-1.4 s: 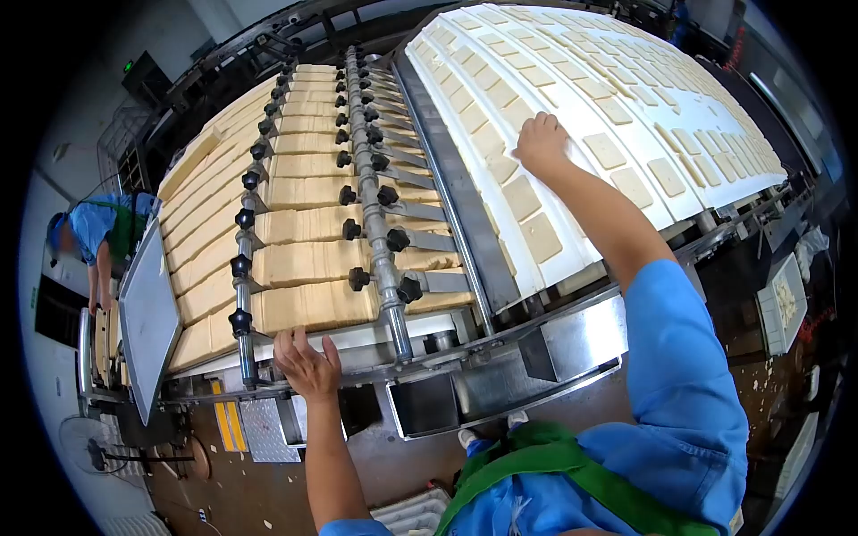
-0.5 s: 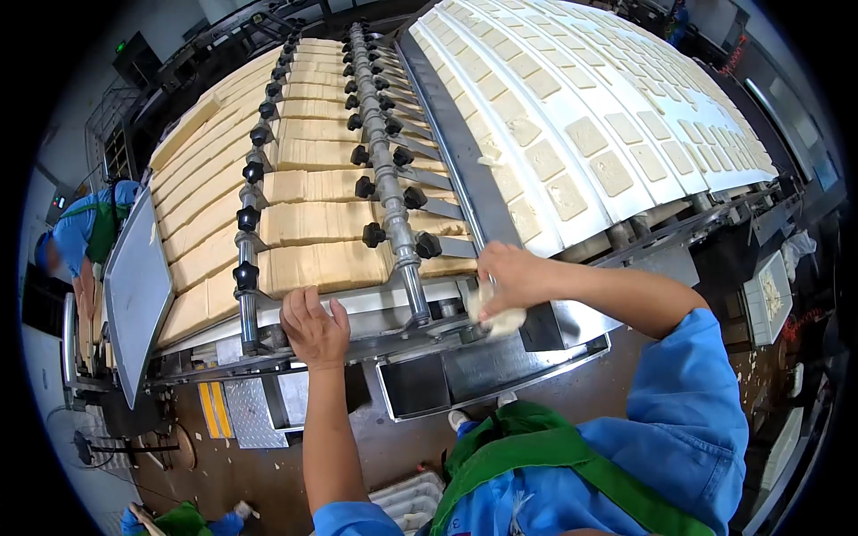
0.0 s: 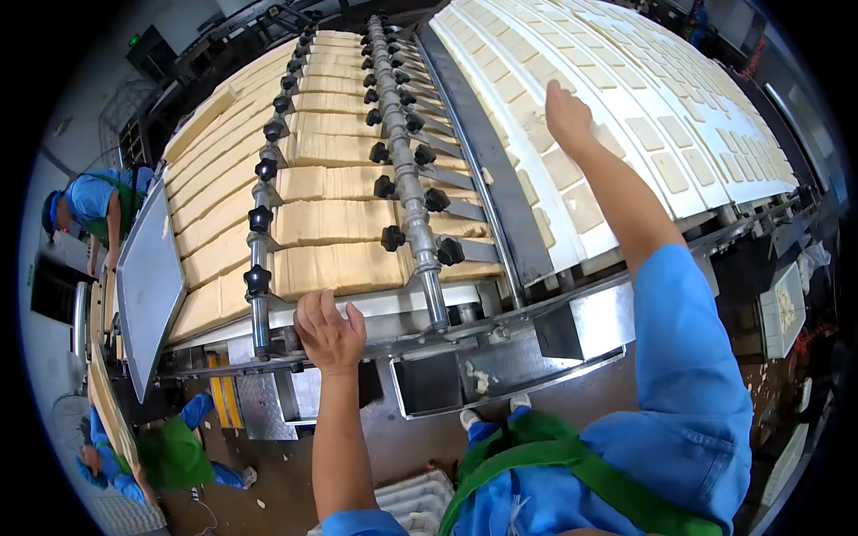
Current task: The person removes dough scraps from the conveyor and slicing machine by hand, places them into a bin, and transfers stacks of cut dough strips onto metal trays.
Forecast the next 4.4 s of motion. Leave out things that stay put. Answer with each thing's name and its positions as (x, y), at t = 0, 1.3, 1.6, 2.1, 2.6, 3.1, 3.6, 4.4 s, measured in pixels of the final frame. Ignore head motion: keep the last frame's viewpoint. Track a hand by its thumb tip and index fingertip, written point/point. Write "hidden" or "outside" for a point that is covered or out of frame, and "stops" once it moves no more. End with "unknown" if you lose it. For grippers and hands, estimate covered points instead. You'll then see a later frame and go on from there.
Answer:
torn dough scrap: (547, 75) (520, 269) hidden hidden hidden hidden hidden hidden
small dough scrap: hidden hidden hidden (568, 106) (596, 93) (550, 117) hidden hidden
left hand: (344, 307)/(327, 290) (345, 307)/(327, 291) (343, 307)/(327, 290) (504, 165)/(500, 140) (472, 196)/(467, 178) (483, 232)/(472, 204) (485, 227)/(480, 212) (458, 227)/(447, 200)
right hand: (553, 104)/(554, 101) (499, 186)/(514, 176) (535, 120)/(544, 112) (563, 151)/(573, 141) (589, 117)/(592, 110) (567, 125)/(571, 115) (550, 137)/(550, 130) (636, 106)/(646, 94)

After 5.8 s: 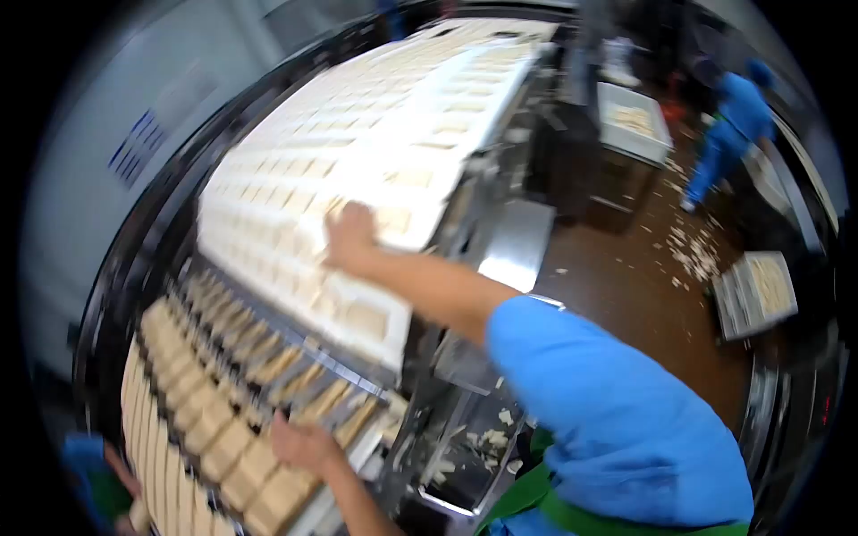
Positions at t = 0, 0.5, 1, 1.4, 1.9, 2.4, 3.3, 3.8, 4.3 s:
handful of dough scraps: (334, 209) (300, 228) (284, 298) hidden hidden hidden hidden hidden hidden
clump of dough scraps: hidden (313, 334) (313, 334) (313, 334) (340, 373) (369, 409) hidden hidden hidden
left hand: (302, 426)/(278, 409) (302, 426)/(279, 411) (306, 424)/(280, 410) (303, 424)/(277, 410) (303, 425)/(278, 410) (303, 425)/(277, 412) (253, 447)/(243, 442) (263, 435)/(244, 422) (258, 427)/(238, 418)
right hand: (323, 266)/(334, 218) (298, 250)/(301, 219) (295, 306)/(289, 293) (312, 277)/(299, 232) (318, 308)/(308, 291) (382, 416)/(367, 388) (296, 391)/(311, 383) (291, 383)/(312, 383) (325, 253)/(329, 228)

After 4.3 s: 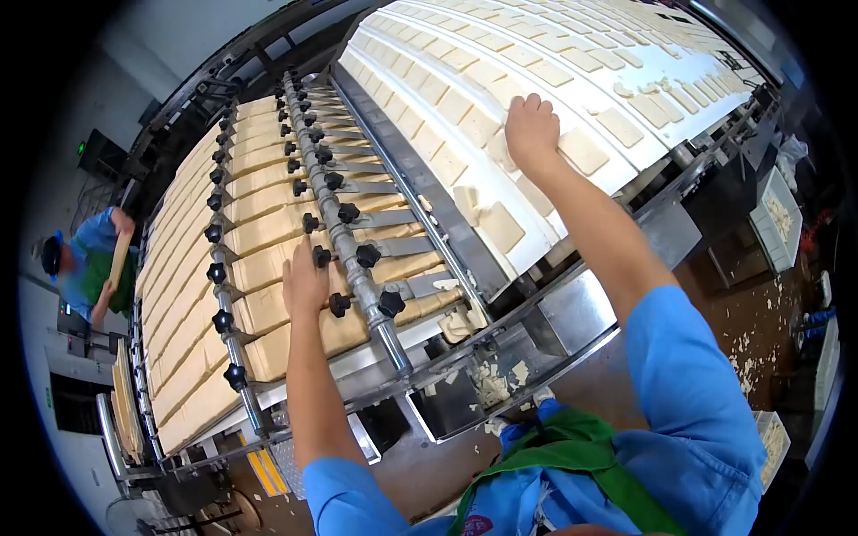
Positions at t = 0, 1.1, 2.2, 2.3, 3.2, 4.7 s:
bunch of torn dough slices: (507, 147) (487, 359) hidden hidden hidden hidden
left hand: (321, 257)/(304, 239) (349, 363)/(322, 343) outside outside outside (132, 421)/(130, 424)
right hand: (505, 127)/(522, 107) (475, 346)/(462, 294) (414, 430)/(401, 429) (336, 483)/(324, 483) (145, 474)/(136, 470) (119, 388)/(120, 373)

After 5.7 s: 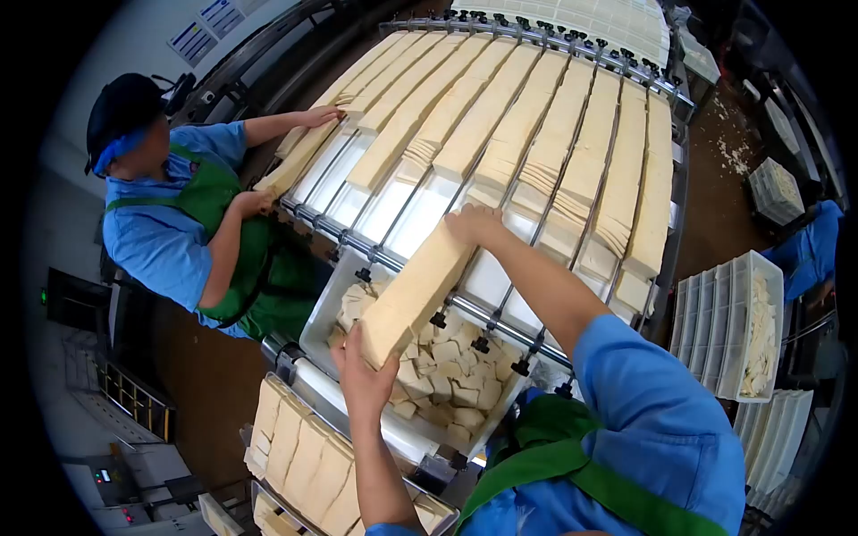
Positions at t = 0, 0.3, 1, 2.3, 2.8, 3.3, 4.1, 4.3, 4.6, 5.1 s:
long stack of cut dough: (416, 288) (429, 266) (475, 206) stops
square dough slice: hidden hidden hidden hidden (408, 518) (403, 520) (433, 509) (427, 505) hidden hidden
short stack of dough slices: (379, 335) (393, 309) (445, 287) hidden hidden hidden hidden hidden hidden hidden
left hand: (393, 358)/(356, 325) (407, 332)/(373, 300) (461, 317)/(415, 284) (505, 313)/(484, 282) (388, 523)/(364, 531) outside outside outside/(375, 533) outside outside
right hand: (450, 216)/(466, 213) (465, 203)/(479, 197) (446, 266)/(450, 256) (562, 245)/(562, 189) (568, 192)/(570, 157) (417, 519)/(409, 501) (437, 509)/(444, 499) (440, 498)/(445, 490) (433, 517)/(420, 492) (438, 531)/(410, 510)

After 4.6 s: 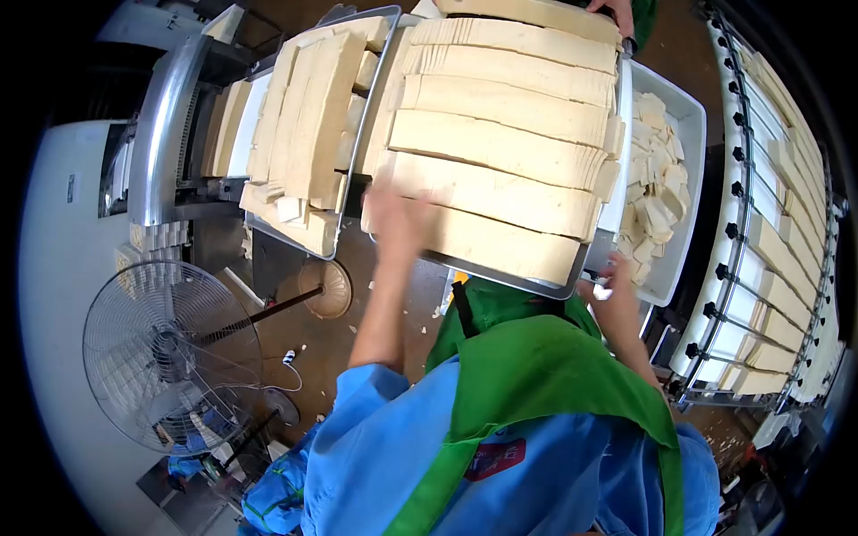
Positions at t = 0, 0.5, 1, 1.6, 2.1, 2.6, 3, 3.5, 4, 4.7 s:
long stack of cut dough: (473, 240) (479, 241) (489, 255) (753, 187) (754, 194) (773, 214) stops
short stack of dough slices: hidden hidden hidden hidden (766, 185) (767, 183) (781, 287) (767, 281) (770, 279) hidden
left hand: (432, 199)/(393, 171) (410, 255)/(394, 199) (410, 259)/(402, 204) (746, 198)/(763, 156) (757, 190)/(769, 174) (736, 173)/(729, 139) (689, 224)/(686, 188) (679, 245)/(678, 210) (669, 254)/(671, 220) (663, 258)/(661, 226)
right hand: (584, 283)/(610, 255) (533, 288)/(559, 243) (541, 302)/(570, 248) (797, 216)/(798, 222) (782, 195)/(791, 204) (760, 185)/(772, 189) (777, 291)/(787, 290) (761, 286)/(770, 285) (760, 283)/(771, 285) (763, 282)/(780, 295)

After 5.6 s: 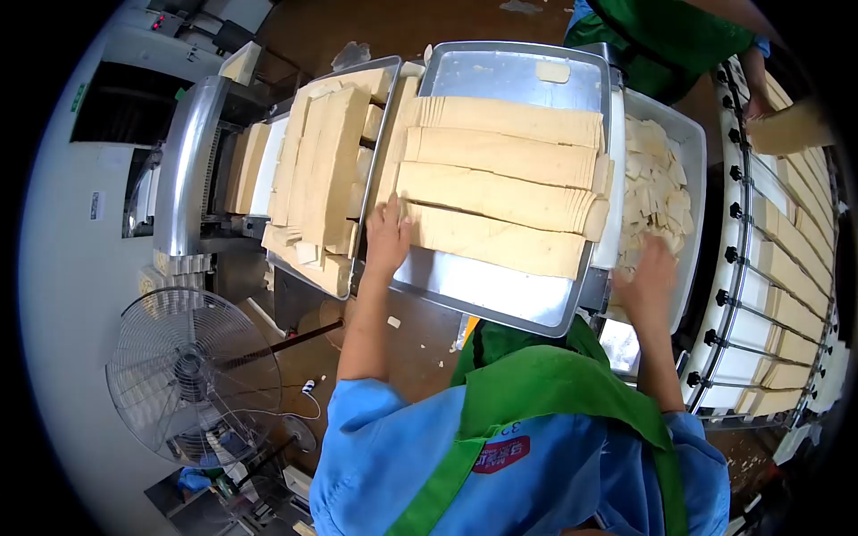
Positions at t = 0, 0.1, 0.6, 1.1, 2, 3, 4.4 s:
long stack of cut dough: (493, 241) (493, 241) (486, 240) (519, 271) (742, 327) (750, 327) (750, 327)
small dough end piece: hidden hidden hidden hidden (740, 339) (739, 312) hidden
left hand: (401, 217)/(387, 197) (400, 211)/(379, 190) (433, 256)/(417, 201) (453, 280)/(428, 243) (730, 354)/(756, 320) (731, 319)/(747, 301) (749, 359)/(763, 351)
right hand: (622, 264)/(650, 231) (570, 283)/(593, 233) (536, 279)/(564, 230) (602, 289)/(599, 259) (781, 322)/(774, 331) (762, 379)/(767, 380) (776, 379)/(781, 374)

